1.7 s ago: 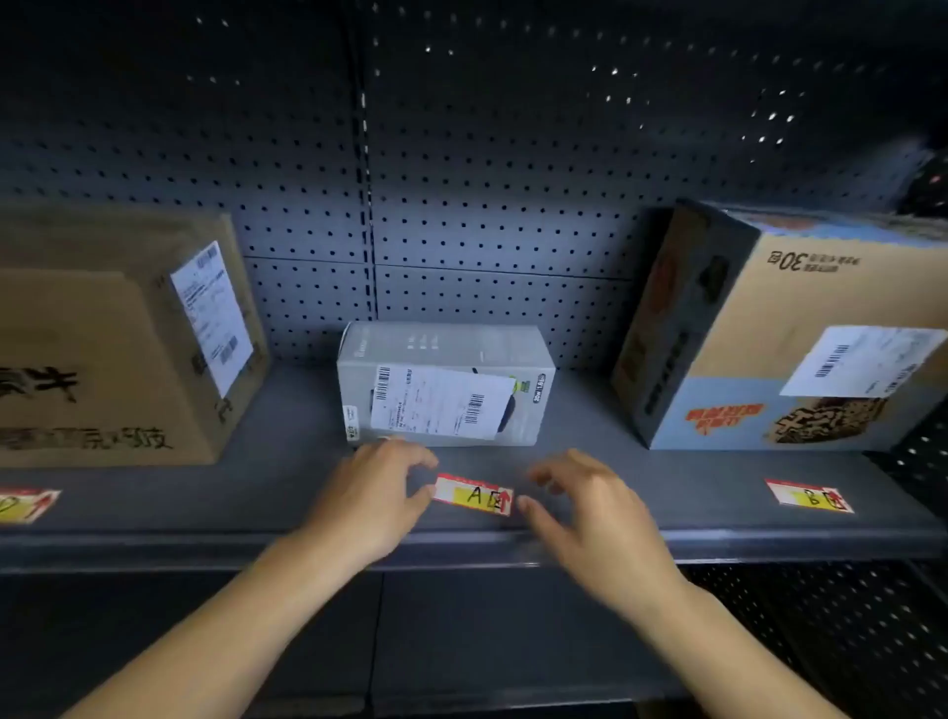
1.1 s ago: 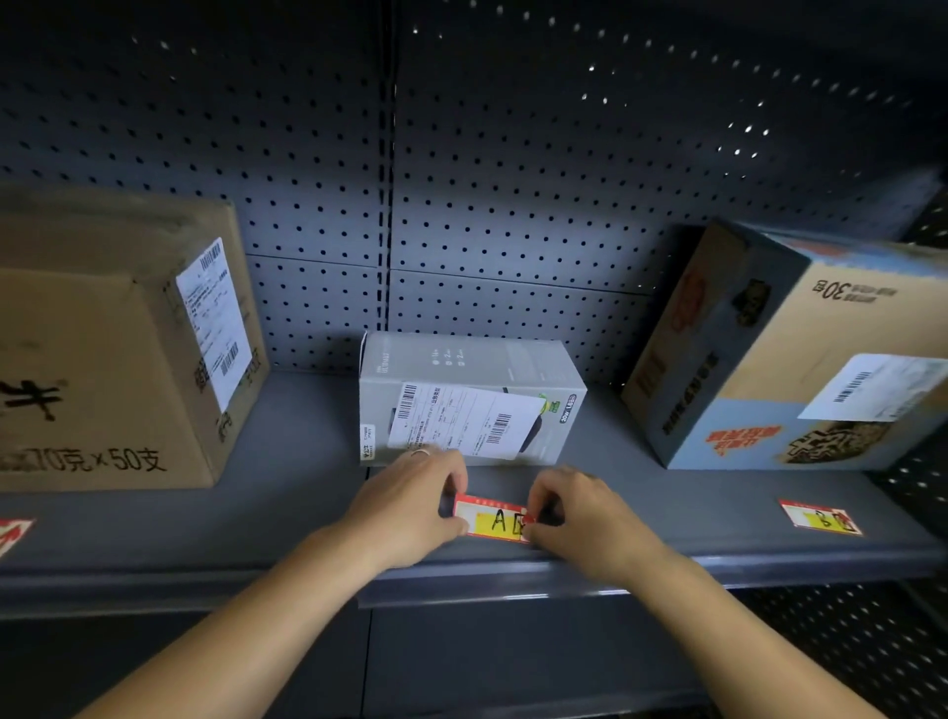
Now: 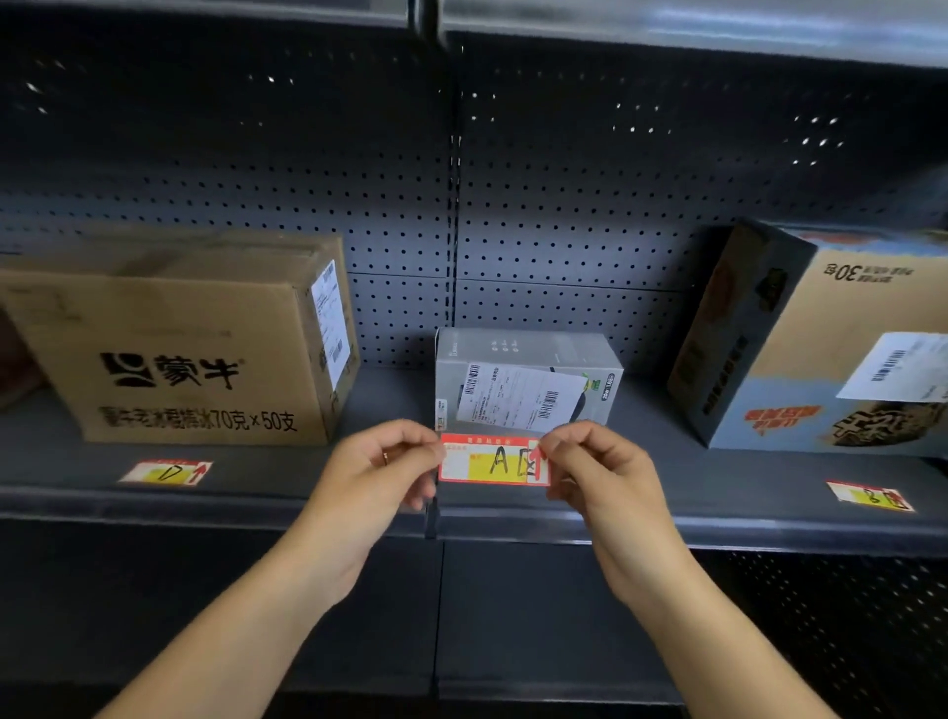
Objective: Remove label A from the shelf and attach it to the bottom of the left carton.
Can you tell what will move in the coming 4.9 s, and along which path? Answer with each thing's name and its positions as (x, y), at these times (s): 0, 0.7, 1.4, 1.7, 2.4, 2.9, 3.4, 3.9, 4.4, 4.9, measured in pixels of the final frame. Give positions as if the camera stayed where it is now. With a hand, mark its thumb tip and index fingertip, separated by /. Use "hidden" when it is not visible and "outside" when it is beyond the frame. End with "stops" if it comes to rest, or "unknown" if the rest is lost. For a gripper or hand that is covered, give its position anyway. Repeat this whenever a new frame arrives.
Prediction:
red and yellow label A: (493, 461) (189, 495) outside outside outside outside outside outside outside outside
left hand: (437, 454)/(450, 456) (141, 480)/(138, 477) outside outside outside outside outside outside outside outside
right hand: (544, 447)/(540, 459) (258, 475)/(222, 491) outside outside outside outside outside outside outside outside

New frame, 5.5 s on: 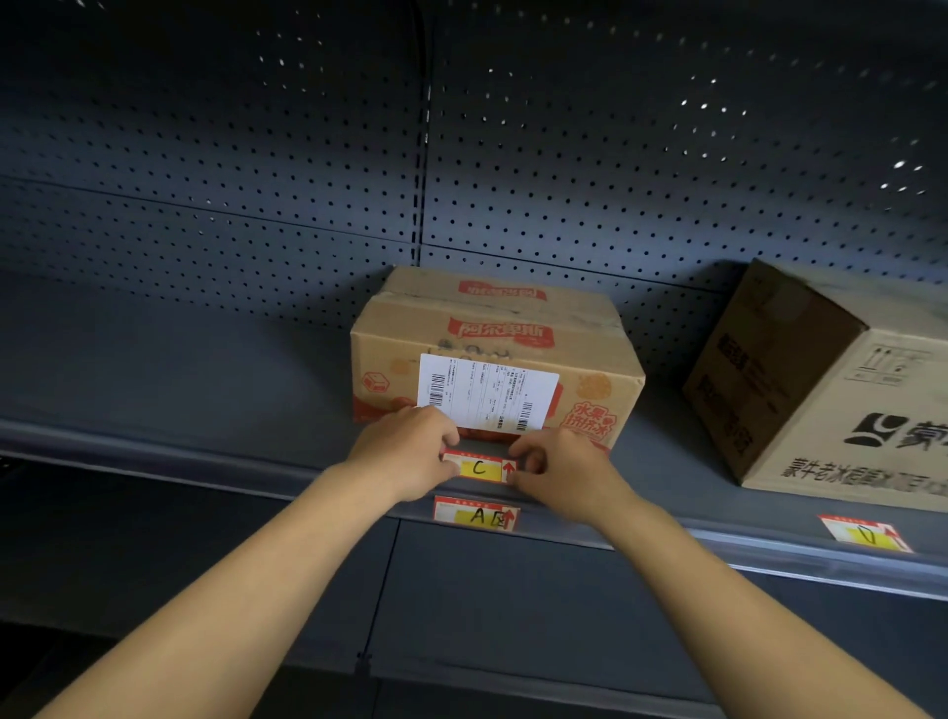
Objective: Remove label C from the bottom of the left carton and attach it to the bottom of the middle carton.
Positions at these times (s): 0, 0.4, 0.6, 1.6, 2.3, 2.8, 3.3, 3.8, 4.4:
red and yellow label C: (478, 468) (479, 466) (480, 468) (828, 509) outside outside outside outside outside
left hand: (461, 467)/(458, 439) (459, 475)/(457, 442) (457, 473)/(454, 450) (781, 488)/(815, 494) outside outside outside outside outside
right hand: (509, 474)/(509, 456) (502, 480)/(508, 462) (507, 479)/(513, 460) (887, 496)/(899, 513) outside outside outside outside outside

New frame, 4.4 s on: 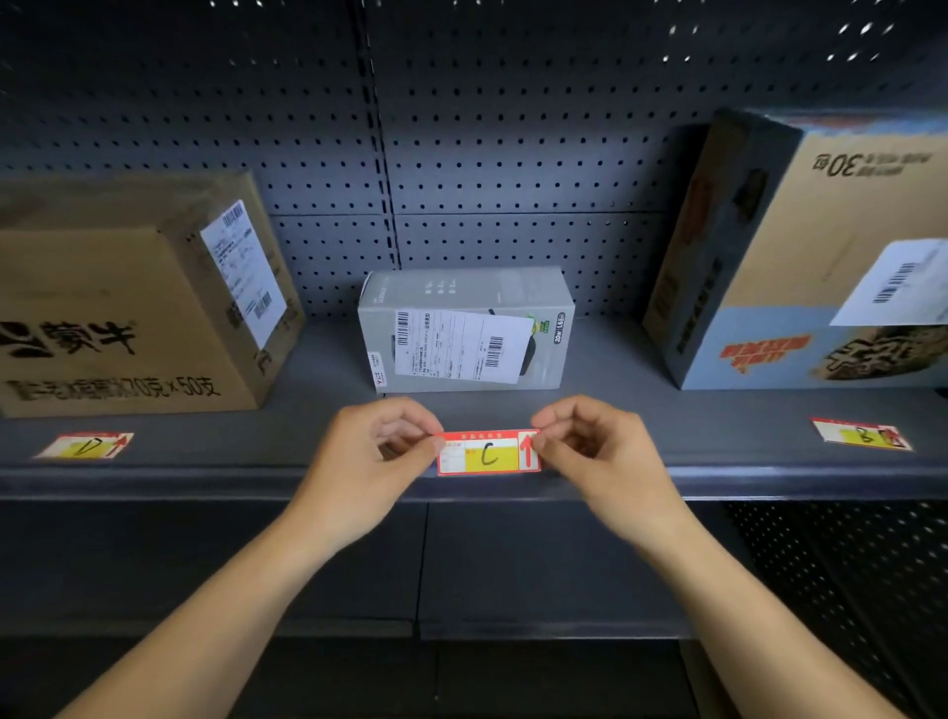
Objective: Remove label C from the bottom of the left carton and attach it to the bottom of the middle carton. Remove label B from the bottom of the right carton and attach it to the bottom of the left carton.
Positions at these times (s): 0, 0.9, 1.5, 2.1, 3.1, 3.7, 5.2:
red and yellow label C: (487, 454) (459, 470) (456, 482) stops
red and yellow label B: (861, 434) (861, 434) (861, 434) (861, 434) (861, 434) (865, 432) (862, 355)
left hand: (436, 447)/(441, 445) (424, 472)/(419, 469) (419, 482)/(419, 477) (420, 495)/(427, 478) (737, 432)/(737, 429) (853, 440)/(821, 403) (788, 350)/(802, 346)
right hand: (537, 444)/(534, 435) (499, 463)/(497, 465) (498, 477)/(493, 476) (505, 490)/(502, 479) (863, 430)/(867, 417) (907, 439)/(903, 417) (920, 344)/outside

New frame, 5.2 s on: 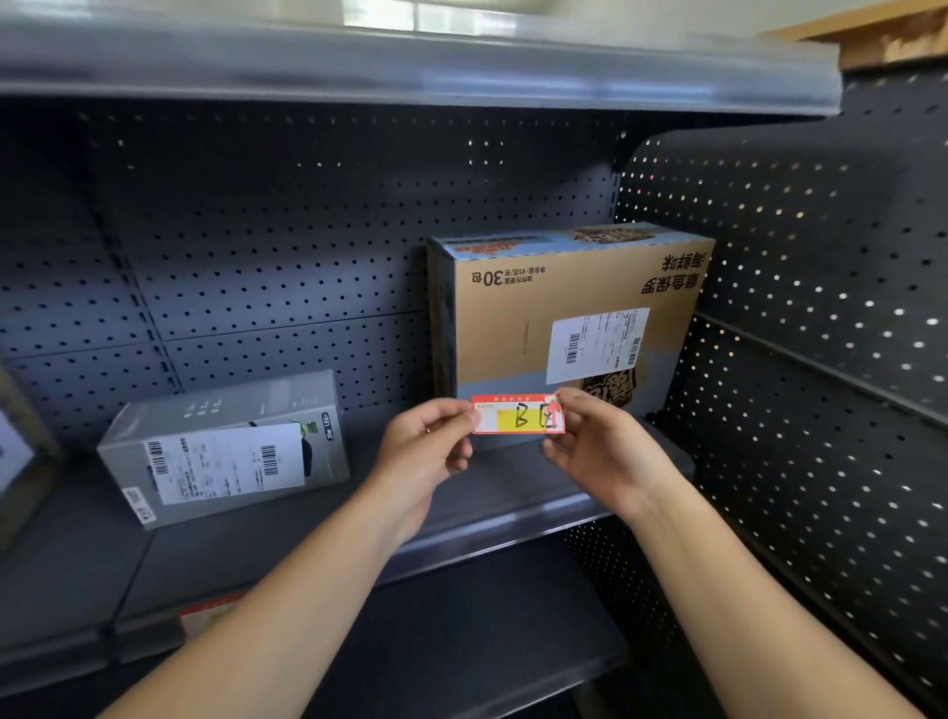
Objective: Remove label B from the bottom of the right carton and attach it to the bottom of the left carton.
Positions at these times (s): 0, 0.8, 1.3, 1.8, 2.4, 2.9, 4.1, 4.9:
red and yellow label B: (517, 415) (168, 530) outside outside outside outside outside outside
left hand: (477, 419)/(482, 414) (126, 520)/(110, 530) outside outside outside outside outside outside
right hand: (552, 400)/(558, 401) (239, 514)/(209, 522) outside outside outside outside outside outside

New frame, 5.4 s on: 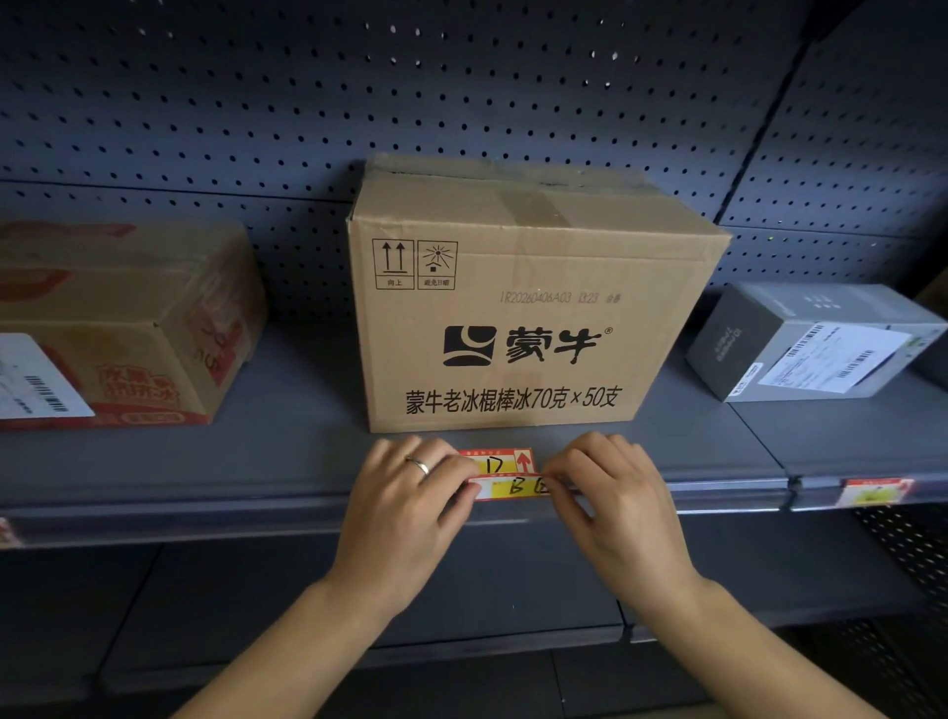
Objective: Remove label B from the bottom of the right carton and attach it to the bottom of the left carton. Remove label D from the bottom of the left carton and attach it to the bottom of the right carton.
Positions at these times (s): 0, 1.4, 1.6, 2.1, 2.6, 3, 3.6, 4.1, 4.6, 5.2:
red and yellow label B: (510, 488) (515, 486) (500, 482) (490, 505) (502, 507) (511, 507) stops
red and yellow label D: (496, 463) (496, 463) (496, 463) (496, 463) (496, 463) (496, 463) (496, 463) (496, 463) (491, 469) (513, 439)
left hand: (472, 483)/(468, 479) (460, 519)/(452, 508) (459, 521)/(449, 510) (448, 521)/(442, 503) (458, 526)/(454, 503) (467, 530)/(468, 502) (470, 513)/(464, 497) (448, 456)/(449, 440) (453, 461)/(447, 461) (464, 440)/(465, 439)
right hand: (551, 474)/(554, 476) (571, 489)/(567, 489) (549, 483)/(541, 477) (529, 502)/(527, 496) (551, 502)/(549, 498) (558, 504)/(557, 495) (555, 495)/(567, 488) (540, 458)/(543, 452) (533, 455)/(533, 461) (566, 418)/(556, 426)

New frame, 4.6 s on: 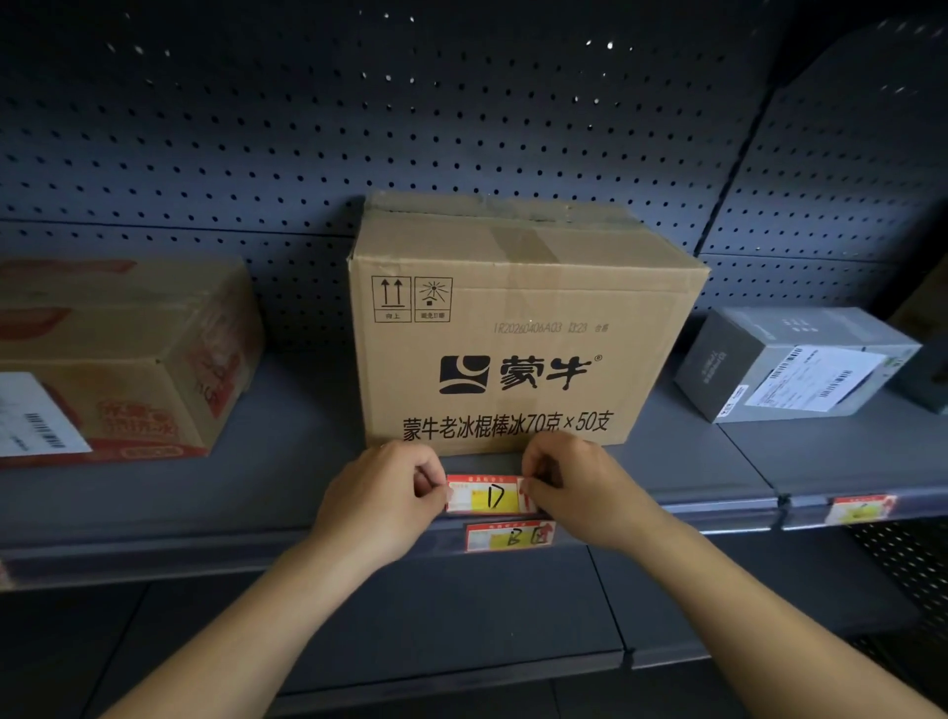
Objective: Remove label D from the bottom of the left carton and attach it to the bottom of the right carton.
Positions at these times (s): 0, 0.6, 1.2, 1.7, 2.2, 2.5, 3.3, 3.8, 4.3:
red and yellow label D: (487, 495) (508, 466) (829, 536) outside outside outside outside outside outside
left hand: (450, 488)/(444, 489) (461, 469)/(462, 468) (774, 549)/(801, 535) (905, 510)/(940, 498) outside outside outside outside outside
right hand: (528, 480)/(529, 487) (560, 444)/(551, 452) (884, 513)/(911, 529) outside outside outside outside outside outside

